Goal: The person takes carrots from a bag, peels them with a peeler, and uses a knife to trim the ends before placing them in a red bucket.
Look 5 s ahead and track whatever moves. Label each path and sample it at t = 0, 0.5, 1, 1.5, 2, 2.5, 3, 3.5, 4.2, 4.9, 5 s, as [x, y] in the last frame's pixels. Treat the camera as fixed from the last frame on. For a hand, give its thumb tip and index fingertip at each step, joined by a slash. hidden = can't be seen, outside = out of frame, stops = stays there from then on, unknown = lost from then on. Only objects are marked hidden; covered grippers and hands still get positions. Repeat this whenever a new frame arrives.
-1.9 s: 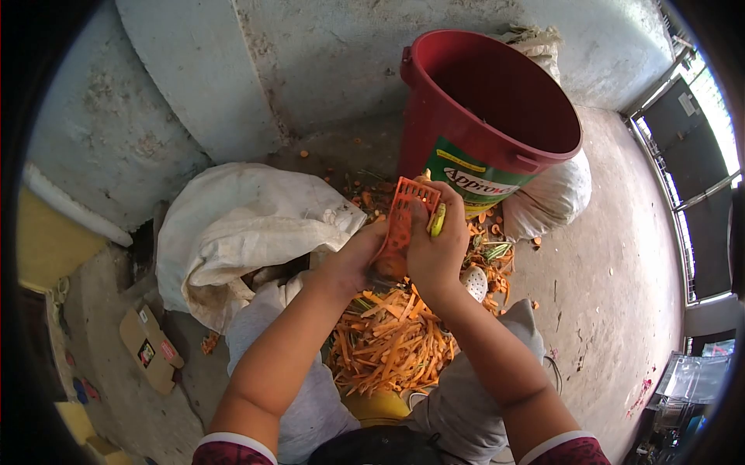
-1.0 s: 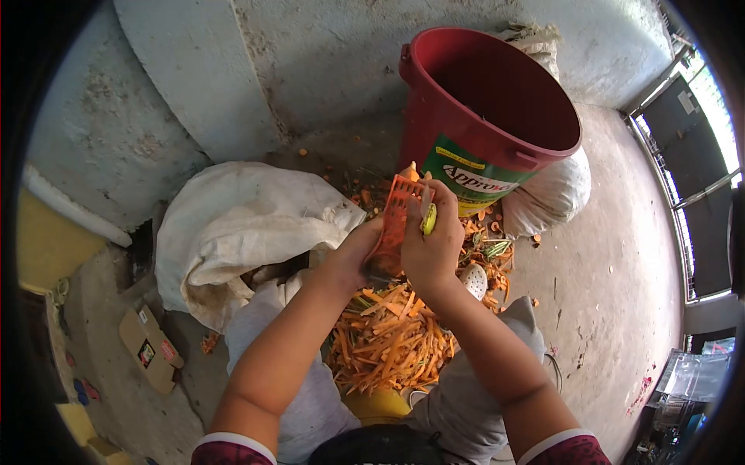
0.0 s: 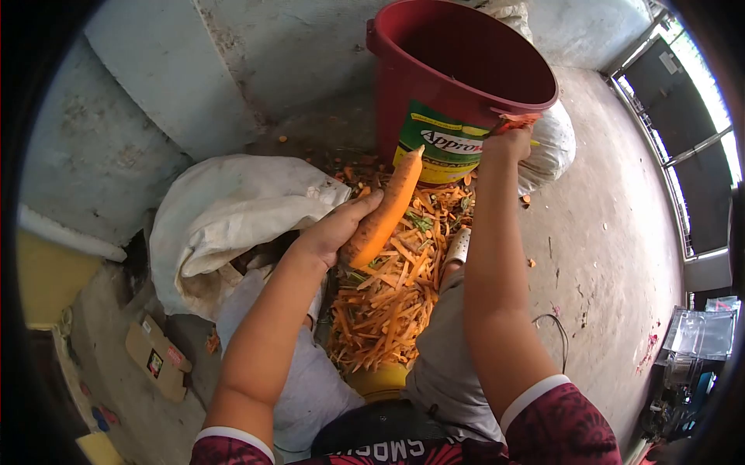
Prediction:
large orange carrot: [388, 209] [403, 235] [459, 259] [365, 202] [379, 184] [394, 222] [369, 216] [378, 208] [370, 193] [388, 206] [384, 188]
orange plastic peeler: [512, 121] [502, 120] [496, 120] [462, 109] [401, 170] [459, 126] [383, 173] [422, 130] [374, 178] [463, 124] [450, 141]
yellow-handled knife: [533, 143] [522, 142] [518, 140] [498, 115] [444, 153] [496, 115] [422, 155] [459, 120] [406, 165] [503, 109] [483, 121]
left hand: [378, 190]/[395, 210] [421, 264]/[420, 235] [465, 317]/[444, 260] [356, 188]/[373, 198] [371, 171]/[393, 173] [388, 193]/[408, 207] [363, 177]/[388, 184] [372, 178]/[398, 199] [358, 172]/[384, 177] [392, 202]/[393, 202] [394, 207]/[381, 198]
right hand: [534, 118]/[526, 111] [520, 120]/[516, 107] [518, 117]/[510, 108] [477, 98]/[470, 97] [412, 145]/[421, 135] [475, 113]/[483, 114] [396, 143]/[408, 125] [439, 111]/[449, 104] [379, 158]/[398, 136] [476, 104]/[474, 101] [454, 119]/[453, 114]

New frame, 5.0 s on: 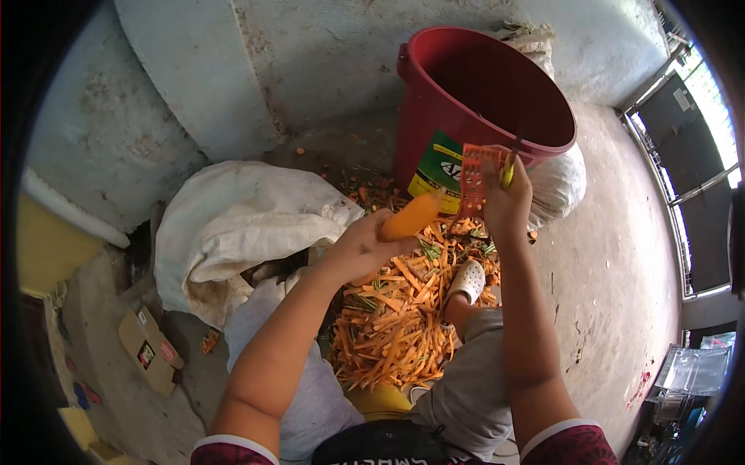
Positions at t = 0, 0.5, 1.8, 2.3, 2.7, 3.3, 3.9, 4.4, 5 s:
large orange carrot: [407, 221] [400, 209] [376, 202] [385, 219] [383, 214] [386, 235] [418, 282] [383, 234] [519, 109]
orange plastic peeler: [476, 183] [434, 244] [401, 242] [419, 240] [418, 249] [422, 258] [417, 254] [414, 251] [525, 185]
yellow-handled knife: [510, 166] [442, 213] hidden [431, 196] [426, 218] [426, 226] [420, 225] [425, 203] [545, 167]
left hand: [416, 241]/[403, 230] [402, 230]/[385, 213] [382, 211]/[373, 179] [397, 244]/[391, 212] [391, 234]/[388, 211] [394, 261]/[397, 245] [403, 282]/[409, 261] [365, 250]/[365, 225] [371, 230]/[361, 217]
right hand: [483, 161]/[482, 155] [429, 217]/[437, 212] [401, 205]/[390, 205] [417, 201]/[423, 200] [418, 227]/[422, 220] [418, 238]/[419, 228] [412, 228]/[418, 225] [402, 214]/[390, 221] [536, 151]/[513, 147]

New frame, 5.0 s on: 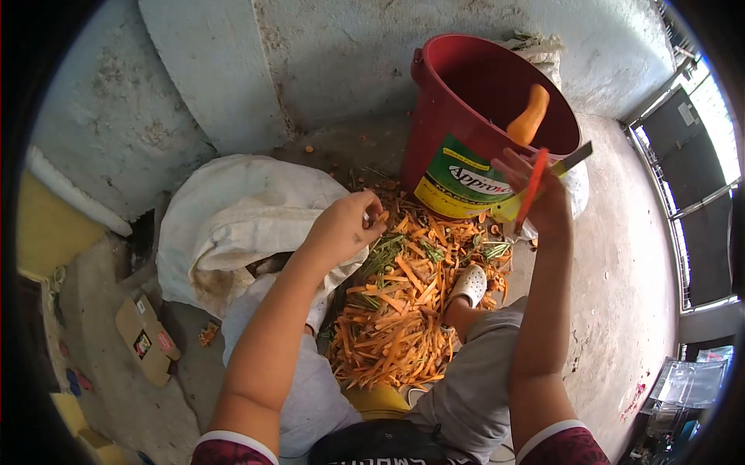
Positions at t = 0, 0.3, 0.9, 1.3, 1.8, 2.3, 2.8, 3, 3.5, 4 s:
orange plastic peeler: [532, 188] [454, 268] [389, 443] [395, 460] outside hidden hidden hidden hidden hidden
yellow-handled knife: [552, 172] [456, 230] [356, 418] [369, 437] [472, 457] outside hidden hidden hidden hidden
left hand: [383, 225]/[373, 212] [366, 219]/[354, 209] outside outside outside outside outside outside outside outside
right hand: [543, 156]/[522, 152] [444, 248]/[432, 255] [362, 444]/[367, 438] [368, 461]/[375, 456] outside outside outside outside outside outside

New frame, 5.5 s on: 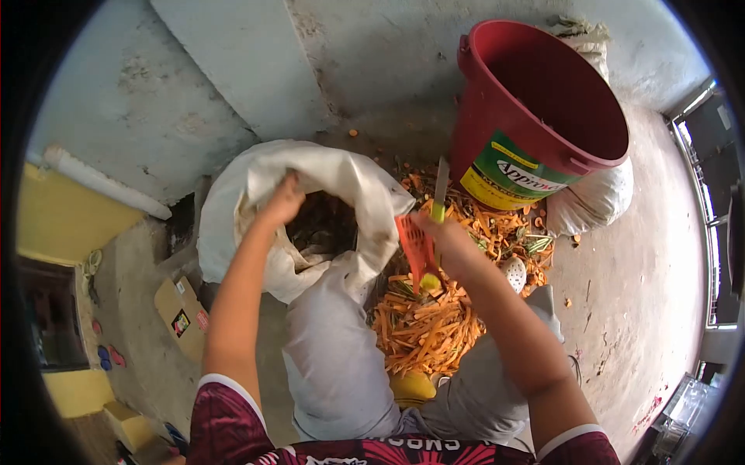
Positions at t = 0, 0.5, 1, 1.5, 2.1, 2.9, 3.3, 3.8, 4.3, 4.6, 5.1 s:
orange plastic peeler: [417, 249] [446, 190] [462, 195] [458, 200] [457, 207] [454, 210] [462, 213] [457, 222] [480, 207] [485, 208] [488, 217]
yellow-handled knife: [439, 203] [474, 147] [489, 161] [483, 168] [479, 173] [475, 179] [480, 186] [475, 187] [498, 184] [500, 190] [502, 195]
unpeeled carrot with green stem: hidden hidden hidden hidden hidden hidden [307, 223] hidden hidden hidden [347, 194]
left hand: [301, 192]/[296, 174] [327, 225]/[325, 223] [312, 176]/[305, 167] [304, 192]/[299, 183] [294, 220]/[286, 201] [317, 222]/[315, 210] [300, 238]/[291, 218] [324, 261]/[324, 253] [359, 226]/[352, 227] [374, 239]/[359, 232] [361, 201]/[341, 194]
right hand: [419, 208]/[412, 217] [451, 150]/[441, 159] [465, 161]/[461, 172] [460, 169]/[455, 181] [458, 174]/[454, 187] [452, 184]/[454, 196] [462, 186]/[463, 195] [460, 194]/[458, 200] [484, 184]/[489, 194] [488, 193]/[495, 199] [492, 196]/[496, 202]

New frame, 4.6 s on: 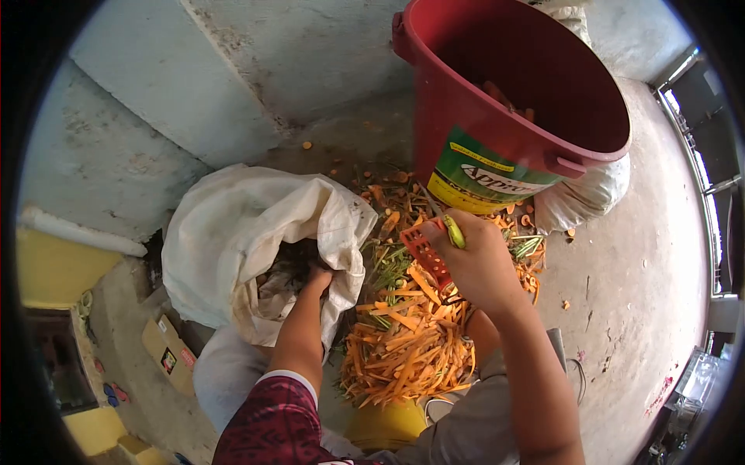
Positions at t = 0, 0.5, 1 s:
orange plastic peeler: [428, 256] [431, 270] [407, 318]
yellow-handled knife: [449, 226] [451, 235] [392, 263]
unpeeled carrot with green stem: hidden [286, 229] [326, 269]
left hand: [338, 263]/[323, 256] [301, 236]/[281, 230] [342, 297]/[322, 263]
right hand: [430, 235]/[444, 238] [433, 242]/[444, 245] [394, 282]/[404, 280]

